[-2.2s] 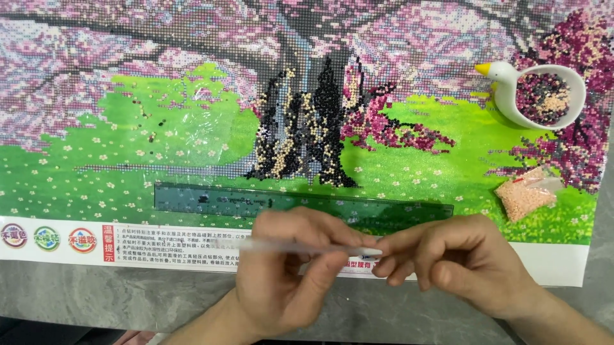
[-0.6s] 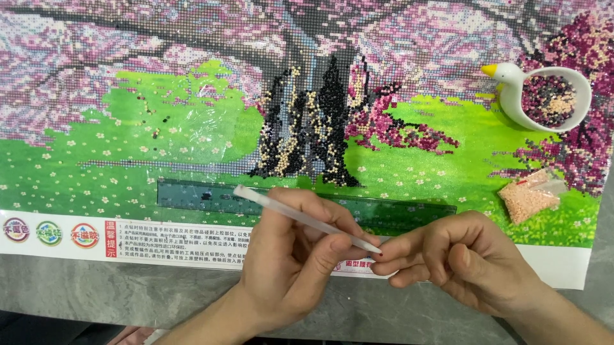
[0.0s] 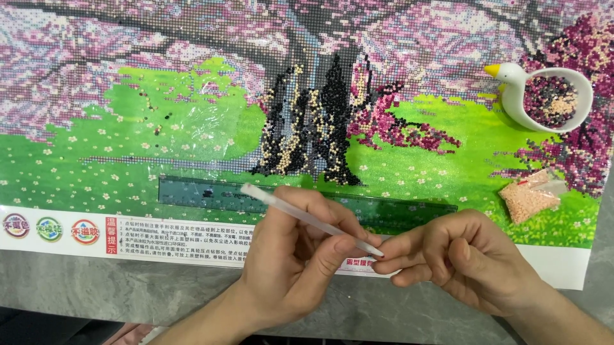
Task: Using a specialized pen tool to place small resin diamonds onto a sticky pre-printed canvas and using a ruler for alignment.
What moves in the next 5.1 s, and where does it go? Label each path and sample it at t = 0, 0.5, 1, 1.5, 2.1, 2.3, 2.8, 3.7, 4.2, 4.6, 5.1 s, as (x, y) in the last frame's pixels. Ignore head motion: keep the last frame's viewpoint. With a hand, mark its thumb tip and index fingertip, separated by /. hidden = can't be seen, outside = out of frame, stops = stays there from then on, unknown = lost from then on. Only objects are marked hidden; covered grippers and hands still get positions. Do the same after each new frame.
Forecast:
translucent white applicator pen: (313, 221) (314, 282) (307, 250) (183, 128) (289, 72) (294, 89) (299, 107) (322, 109) (330, 103) (333, 97) (307, 87)
left hand: (347, 245)/(332, 220) (357, 271)/(351, 272) (350, 262)/(339, 258) (267, 153)/(231, 130) (332, 92)/(325, 80) (331, 105)/(326, 86) (338, 115)/(329, 99) (355, 111)/(352, 90) (359, 108)/(352, 84) (359, 104)/(356, 85) (349, 99)/(342, 79)
right hand: (456, 247)/(435, 280) (451, 242)/(436, 275) (456, 237)/(435, 271) (492, 205)/(480, 191) (421, 147)/(415, 137) (394, 161)/(379, 144) (383, 157)/(367, 137) (373, 152)/(375, 145) (374, 154)/(375, 145) (378, 153)/(375, 144) (382, 159)/(378, 147)

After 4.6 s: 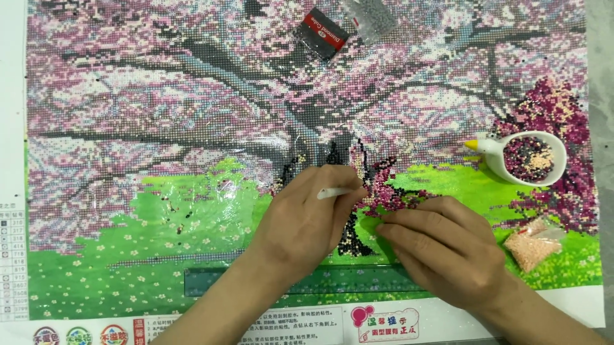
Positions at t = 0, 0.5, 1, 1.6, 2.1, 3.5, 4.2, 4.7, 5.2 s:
translucent white applicator pen: (338, 192) (315, 188) hidden hidden (74, 286) (103, 191) (119, 241) (274, 202) (297, 199)
left hand: (361, 195)/(357, 180) (353, 197)/(344, 180) (322, 319)/(319, 301) (330, 314)/(318, 296) outside/(101, 341) (109, 197)/(108, 195) (129, 269)/(129, 259) (350, 218)/(326, 214) (358, 205)/(339, 205)
right hand: (386, 237)/(382, 229) (390, 241)/(385, 232) (389, 301)/(379, 290) (398, 295)/(375, 276) (399, 232)/(387, 212) (361, 267)/(350, 236) (437, 203)/(427, 195) unknown

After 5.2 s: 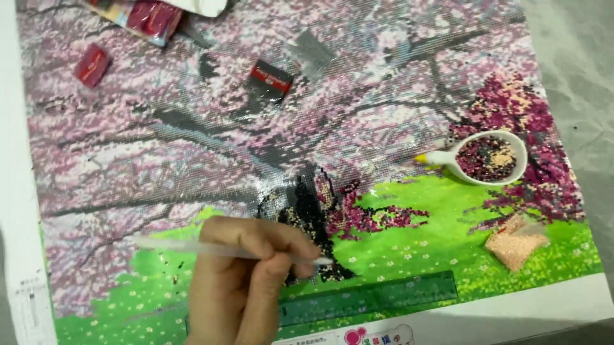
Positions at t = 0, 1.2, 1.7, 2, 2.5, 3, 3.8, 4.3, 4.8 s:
translucent white applicator pen: (232, 251) (357, 217) (361, 219) (364, 220) (363, 217) (377, 262) (397, 332) stops
transparent green ruler: (324, 306) (324, 306) (324, 306) (324, 306) (324, 306) (324, 306) (314, 300) (321, 244) (315, 223)
left hand: (276, 252)/(262, 254) (378, 219)/(380, 202) (382, 218)/(384, 204) (382, 219)/(387, 205) (385, 219)/(386, 202) (404, 317)/(402, 308) (343, 295)/(350, 274) (374, 236)/(360, 223) (378, 202)/(383, 161)
right hand: outside/(417, 336) (436, 222)/(423, 217) (430, 223)/(415, 213) (427, 227)/(406, 213) (420, 226)/(396, 211) (423, 226)/(401, 212) (460, 216)/(439, 196) (428, 227)/(404, 204) (411, 223)/(395, 196)

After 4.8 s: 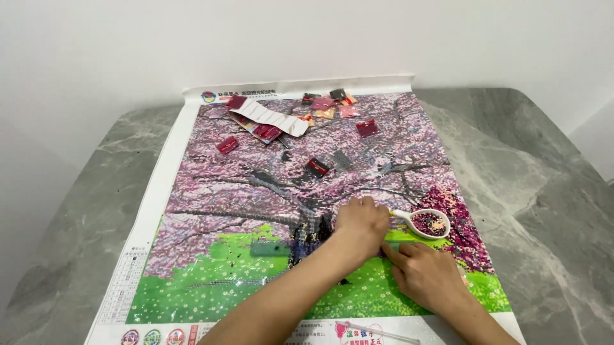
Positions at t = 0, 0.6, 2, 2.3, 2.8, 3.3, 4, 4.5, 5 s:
translucent white applicator pen: (379, 333) (379, 333) hidden hidden hidden hidden (319, 255) (324, 260) (324, 261)
left hand: (371, 234)/(376, 215) (332, 226)/(331, 205) (334, 236)/(331, 210) (311, 253)/(316, 228) (369, 333)/(364, 320) (367, 323)/(362, 313) (348, 275)/(354, 270) (355, 281)/(360, 275) (353, 285)/(358, 277)
right hand: (392, 265)/(383, 246) (390, 265)/(382, 245) (379, 262)/(367, 245) (380, 262)/(367, 244) (367, 269)/(365, 254) (381, 260)/(374, 249) (375, 287)/(381, 272) (375, 292)/(389, 278) (374, 293)/(390, 279)

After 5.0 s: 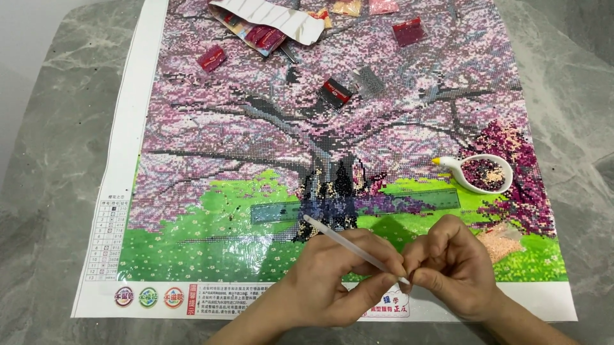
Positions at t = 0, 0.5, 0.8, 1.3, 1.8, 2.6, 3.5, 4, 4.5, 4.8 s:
translucent white applicator pen: (356, 250) (356, 254) (353, 256) (354, 260) (345, 228) (346, 238) (305, 243) (172, 209) (177, 208) (180, 208)
left hand: (395, 278)/(402, 267) (396, 273)/(404, 267) (395, 269)/(403, 260) (399, 269)/(406, 263) (376, 252)/(384, 245) (386, 250)/(392, 241) (335, 251)/(344, 242) (194, 206)/(200, 203) (203, 201)/(207, 197) (205, 198)/(209, 194)
right hand: (416, 273)/(437, 255) (417, 273)/(438, 255) (417, 271)/(438, 253) (418, 268)/(439, 253) (422, 237)/(439, 228) (415, 261)/(425, 242) (412, 250)/(404, 245) (404, 230)/(399, 228) (464, 244)/(453, 233) (458, 244)/(447, 234)

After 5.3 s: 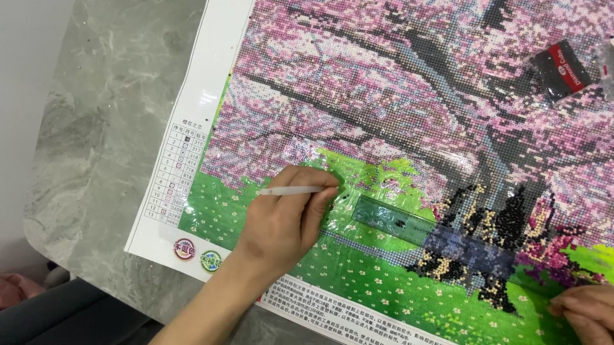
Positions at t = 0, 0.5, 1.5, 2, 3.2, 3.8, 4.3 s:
translucent white applicator pen: (296, 190) (299, 187) (298, 178) (300, 178) (305, 189) (316, 205) (327, 228)
transparent green ruler: (474, 251) (474, 251) (474, 251) (474, 251) (456, 261) (457, 264) (462, 264)
left hand: (330, 190)/(335, 182) (332, 190)/(335, 183) (329, 187)/(331, 182) (333, 190)/(334, 187) (339, 206)/(341, 203) (347, 214)/(345, 209) (353, 216)/(355, 213)

